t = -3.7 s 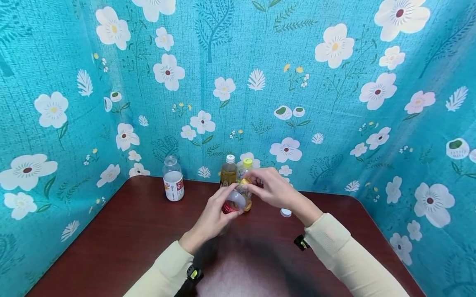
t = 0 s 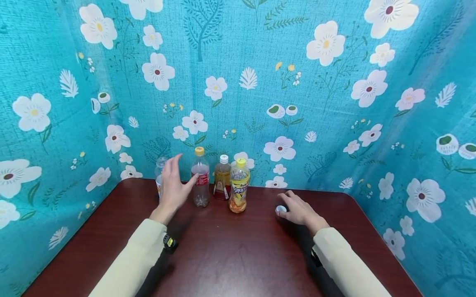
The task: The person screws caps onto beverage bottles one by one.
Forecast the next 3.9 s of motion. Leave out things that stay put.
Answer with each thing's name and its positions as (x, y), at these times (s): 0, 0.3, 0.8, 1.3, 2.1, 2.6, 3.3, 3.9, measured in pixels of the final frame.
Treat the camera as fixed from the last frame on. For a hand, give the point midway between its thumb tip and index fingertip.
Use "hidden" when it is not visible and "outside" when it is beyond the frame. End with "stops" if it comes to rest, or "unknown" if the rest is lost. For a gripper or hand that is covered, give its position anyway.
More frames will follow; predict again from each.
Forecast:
clear wide-mouth bottle with white label: (164, 180) (164, 180) (164, 180) (166, 180) (167, 182) (176, 188) (197, 198) (206, 200)
left hand: (193, 165) (173, 166) (165, 169) (167, 169) (170, 172) (183, 178) (207, 190) (216, 193)

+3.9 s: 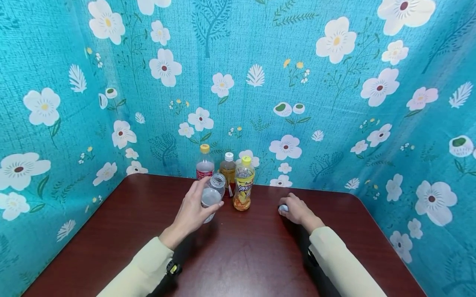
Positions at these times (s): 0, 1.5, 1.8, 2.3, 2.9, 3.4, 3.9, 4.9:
clear wide-mouth bottle with white label: (212, 197) (226, 207) (226, 208) (225, 208) (226, 207) (227, 208) (230, 209) (231, 210)
wide white bottle cap: (283, 209) (285, 206) (285, 205) (282, 198) (278, 190) (270, 185) (260, 187) (245, 193)
left hand: (221, 190) (235, 199) (235, 201) (235, 201) (235, 202) (236, 202) (239, 204) (241, 205)
right hand: (283, 210) (287, 210) (287, 209) (282, 200) (277, 192) (269, 187) (259, 190) (245, 197)

